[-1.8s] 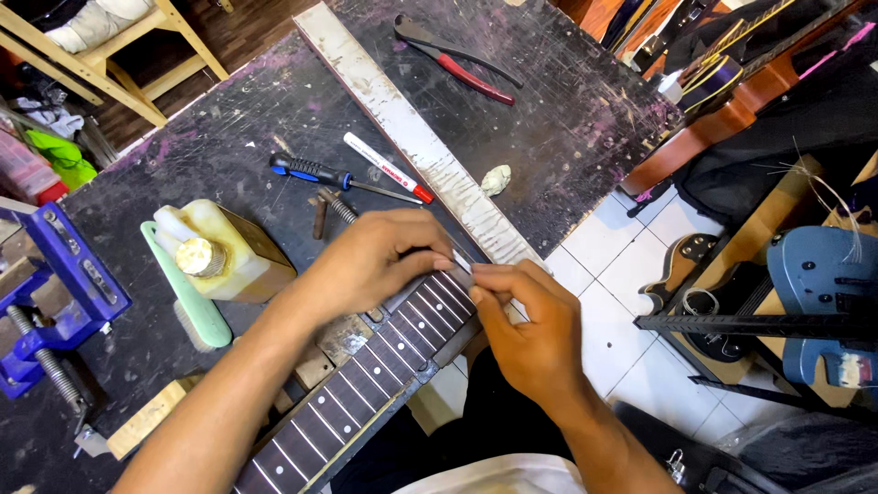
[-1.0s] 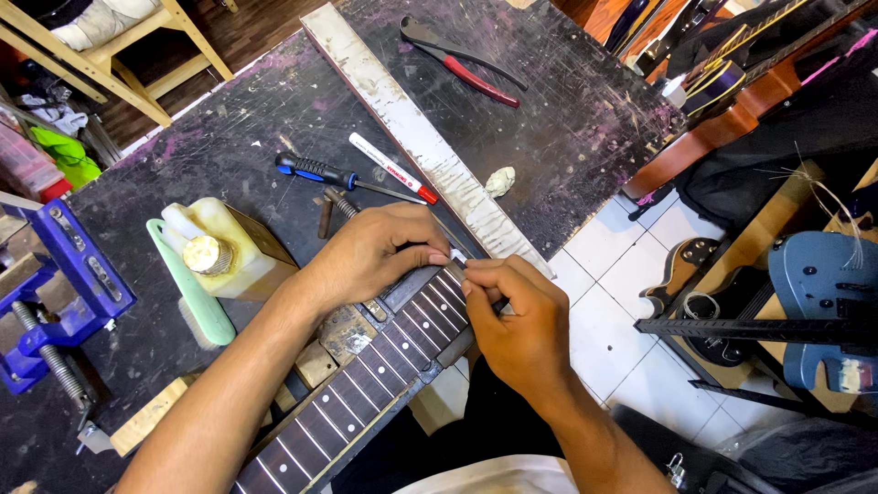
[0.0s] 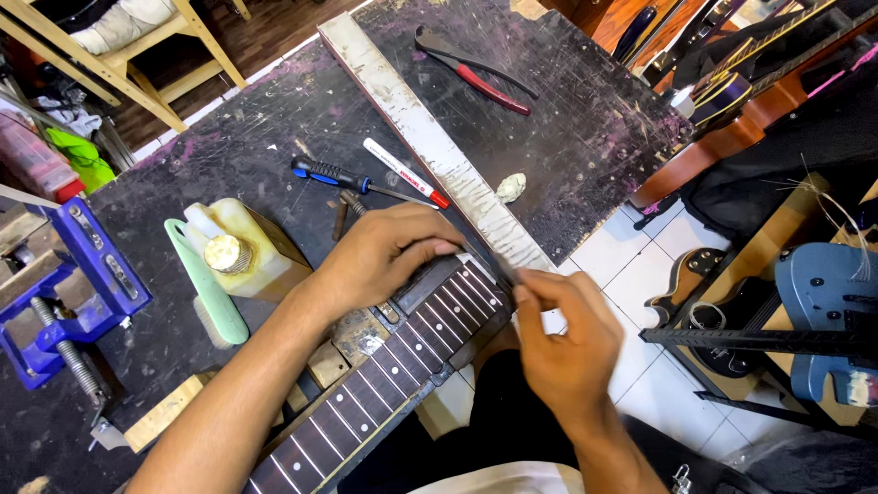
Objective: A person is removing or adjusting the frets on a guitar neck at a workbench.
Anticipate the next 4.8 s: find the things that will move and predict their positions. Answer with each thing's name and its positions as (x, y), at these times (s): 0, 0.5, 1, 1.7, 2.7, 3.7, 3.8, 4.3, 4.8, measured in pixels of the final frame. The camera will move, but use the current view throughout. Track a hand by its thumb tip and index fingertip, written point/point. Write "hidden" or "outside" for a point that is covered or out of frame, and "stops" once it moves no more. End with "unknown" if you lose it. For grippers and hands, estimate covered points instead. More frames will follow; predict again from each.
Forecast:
small thin metal fret file: (491, 261) (484, 271) (475, 269) (468, 274) stops
left hand: (452, 246)/(463, 246) (467, 258)/(476, 251) (464, 266)/(465, 267) (455, 268)/(457, 272) stops
right hand: (524, 287)/(521, 276) (507, 293)/(502, 280) (493, 293)/(484, 289) (486, 295)/(475, 289) stops

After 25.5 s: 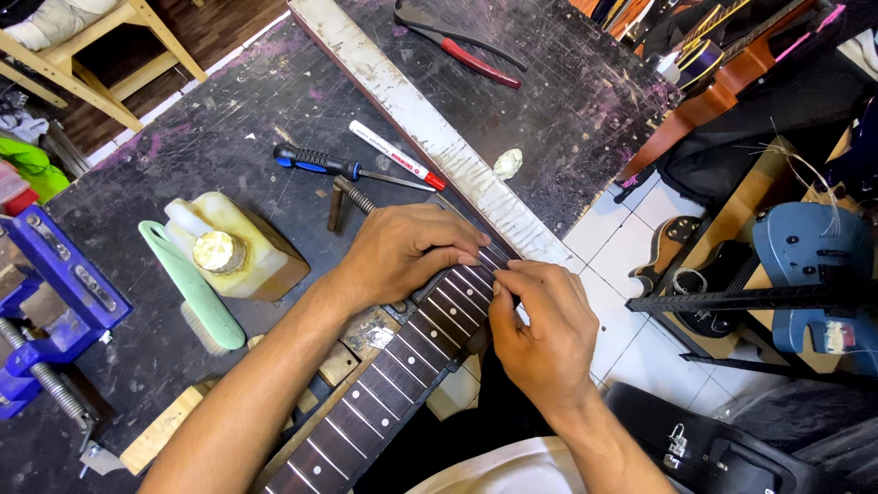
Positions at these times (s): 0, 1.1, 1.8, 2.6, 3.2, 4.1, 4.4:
left hand: (473, 253)/(480, 257) (491, 259)/(494, 263) stops

